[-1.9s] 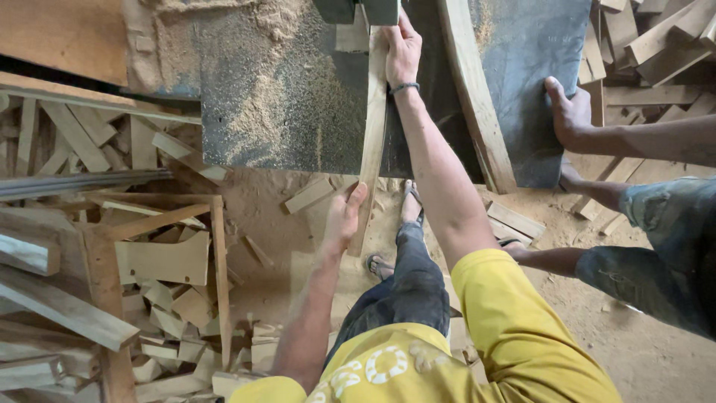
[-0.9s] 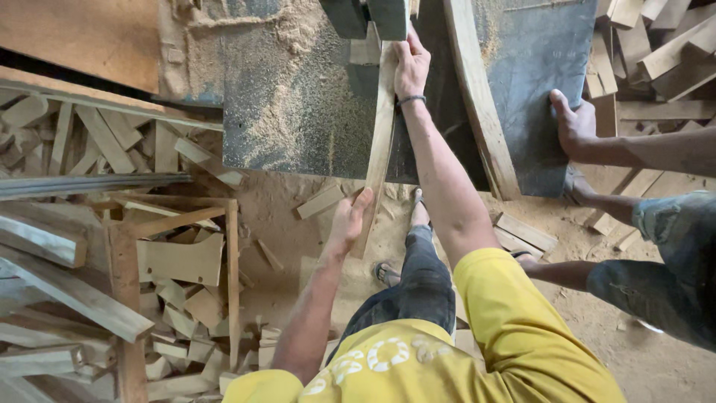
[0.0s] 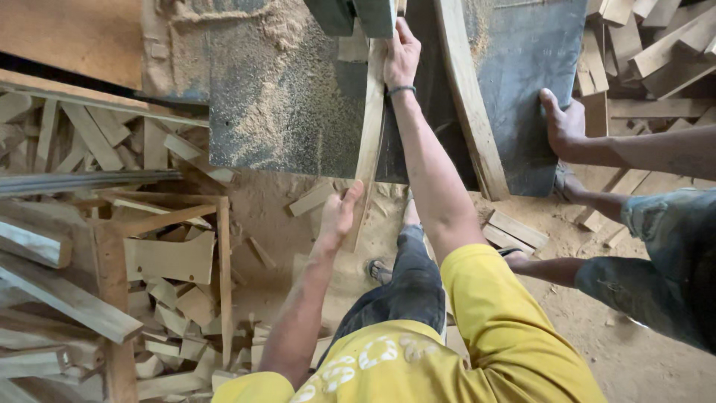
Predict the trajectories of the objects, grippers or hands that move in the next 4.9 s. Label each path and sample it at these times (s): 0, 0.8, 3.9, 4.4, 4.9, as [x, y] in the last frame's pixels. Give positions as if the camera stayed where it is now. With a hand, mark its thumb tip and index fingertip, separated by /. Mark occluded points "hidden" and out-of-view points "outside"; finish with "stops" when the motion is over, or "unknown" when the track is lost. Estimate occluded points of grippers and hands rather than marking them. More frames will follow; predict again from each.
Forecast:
curved pale wooden plank: [371, 121] [374, 119] [377, 97] [347, 227] [220, 159]
curved pale wooden plank: [465, 90] [465, 90] [465, 90] [465, 90] [438, 134]
left hand: [359, 183]/[353, 212] [359, 201]/[368, 208] [364, 174]/[355, 185] [322, 320]/[310, 296] [255, 210]/[217, 195]
right hand: [384, 5]/[377, 3] [386, 7]/[378, 16] outside [444, 193]/[477, 166] [477, 180]/[487, 166]

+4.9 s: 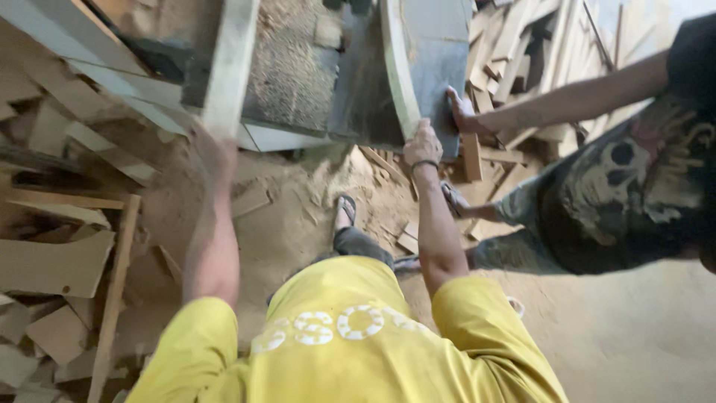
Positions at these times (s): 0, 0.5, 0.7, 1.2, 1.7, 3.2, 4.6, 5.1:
curved pale wooden plank: [399, 73] [409, 132] [411, 124] [416, 121] [420, 149] [427, 71] [438, 43] [438, 42]
left hand: [233, 136]/[200, 113] [400, 165]/[415, 148] [410, 149]/[422, 131] [415, 148]/[417, 131] [392, 174]/[397, 161] [414, 81]/[414, 74] [406, 50]/[409, 46] [407, 47]/[409, 43]
right hand: [413, 136]/[420, 126] [461, 204]/[463, 183] [464, 202]/[467, 181] [469, 198]/[467, 179] [474, 175]/[471, 161] [424, 94]/[426, 69] [428, 72]/[434, 59] [427, 72]/[432, 58]

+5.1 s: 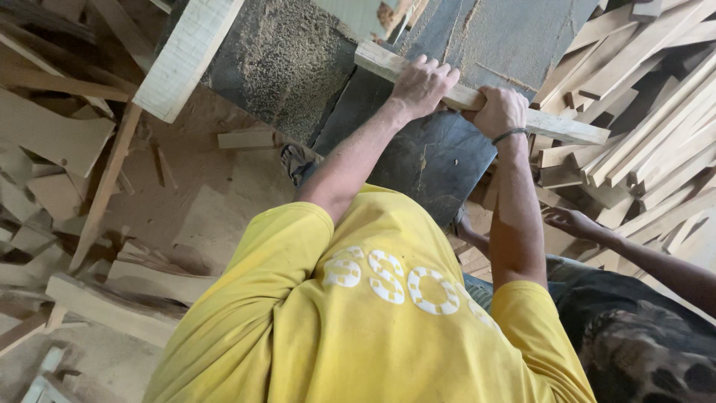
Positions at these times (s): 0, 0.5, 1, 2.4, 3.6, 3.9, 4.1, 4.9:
curved pale wooden plank: [475, 101] [474, 103] [472, 106] [481, 105] [449, 139] [459, 120] [462, 116] [465, 109]
left hand: [445, 78]/[450, 74] [445, 78]/[451, 75] [443, 82]/[448, 80] [448, 89]/[457, 77] [431, 122]/[434, 118] [437, 101]/[442, 96] [440, 96]/[447, 91] [445, 82]/[448, 84]
right hand: [461, 113]/[476, 97] [461, 114]/[476, 101] [457, 118]/[473, 103] [470, 106]/[500, 91] [437, 148]/[456, 130] [450, 132]/[469, 121] [451, 127]/[472, 115] [454, 120]/[476, 110]

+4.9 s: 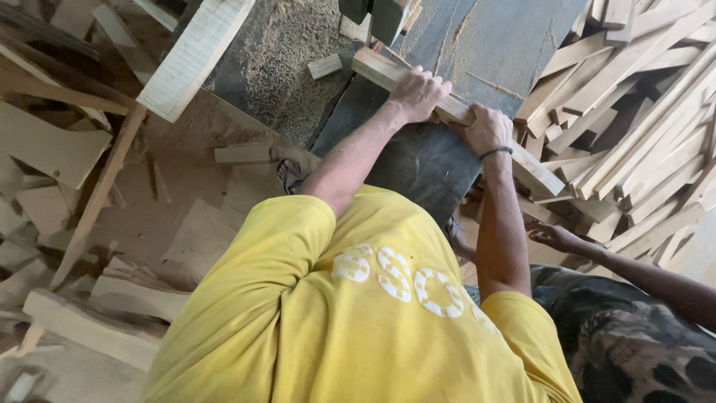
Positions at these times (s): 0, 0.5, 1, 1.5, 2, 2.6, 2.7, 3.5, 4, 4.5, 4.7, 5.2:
curved pale wooden plank: [202, 47] [202, 47] [202, 47] [202, 47] [202, 47] [202, 47] [202, 47] [202, 47] [202, 47] [202, 47] [176, 66] [250, 157]
curved pale wooden plank: [459, 113] [457, 112] [455, 116] [456, 114] [458, 110] [434, 150] [422, 157] [228, 290] [83, 329] stops
left hand: [439, 87]/[442, 89] [440, 87]/[445, 86] [440, 95]/[445, 87] [443, 85]/[449, 84] [442, 82]/[448, 85] [418, 145]/[416, 142] [398, 156]/[396, 153] [154, 356]/[170, 355] [46, 367]/[50, 366] [142, 109]/[78, 93] [174, 106]/[177, 111] [276, 265]/[275, 253]
right hand: [449, 124]/[469, 115] [448, 123]/[469, 112] [448, 125]/[468, 116] [449, 120]/[470, 111] [447, 113]/[471, 109] [426, 173]/[440, 165] [408, 183]/[424, 176] [243, 269]/[240, 253] [249, 266]/[256, 252] [291, 282]/[298, 274] [275, 245]/[283, 237] [269, 191]/[291, 191]

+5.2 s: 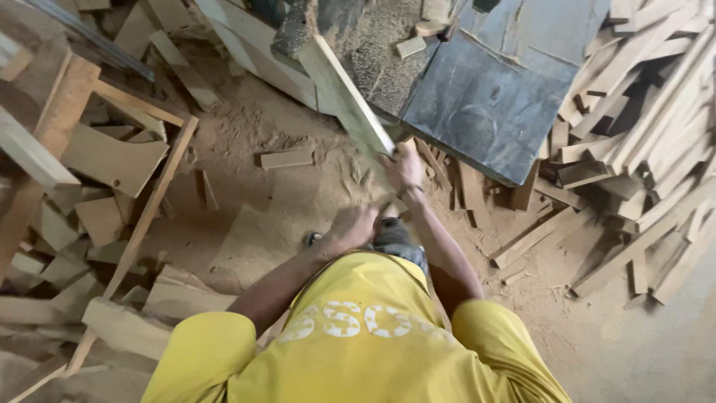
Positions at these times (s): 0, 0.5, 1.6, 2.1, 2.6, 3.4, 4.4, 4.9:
curved pale wooden plank: [364, 121] [469, 168] [518, 118] [514, 137] [517, 116] [524, 83] stops
left hand: [385, 222]/[380, 212] [458, 161]/[487, 148] [503, 109]/[514, 100] [521, 118]/[519, 117] [502, 96]/[509, 96] [512, 55]/[515, 58] [515, 55]/[515, 57] [514, 61]/[513, 60]
right hand: [374, 154]/[390, 156] [484, 189]/[495, 184] [522, 127]/[535, 120] [539, 130]/[527, 139] [528, 121]/[536, 114] [530, 90]/[542, 75] [528, 92]/[542, 79] [527, 96]/[540, 84]

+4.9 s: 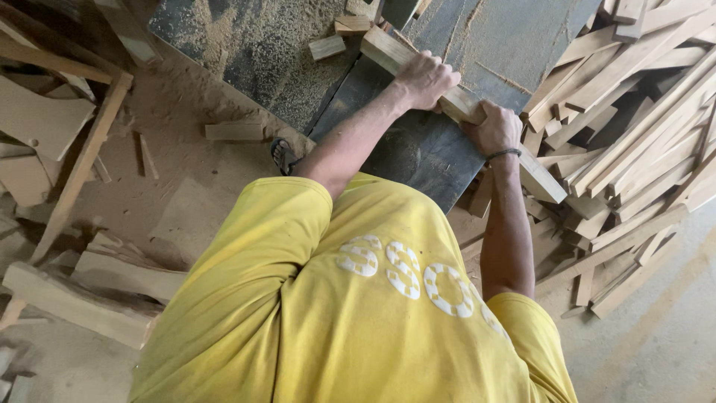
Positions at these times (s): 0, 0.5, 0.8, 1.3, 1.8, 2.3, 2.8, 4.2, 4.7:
curved pale wooden plank: [463, 106] [465, 106] [461, 109] [462, 107] [465, 102] [469, 102] [504, 147] [469, 101] [471, 92]
left hand: [448, 83]/[446, 81] [451, 82]/[450, 77] [447, 84]/[444, 84] [446, 82]/[444, 83] [450, 78]/[448, 78] [448, 89]/[451, 75] [464, 136]/[457, 135] [449, 78]/[445, 82] [449, 67]/[447, 71]
right hand: [462, 122]/[479, 111] [463, 122]/[482, 109] [462, 121]/[477, 114] [461, 123]/[477, 115] [465, 119]/[482, 109] [467, 116]/[484, 105] [508, 141]/[556, 148] [457, 113]/[468, 96] [458, 104]/[469, 88]

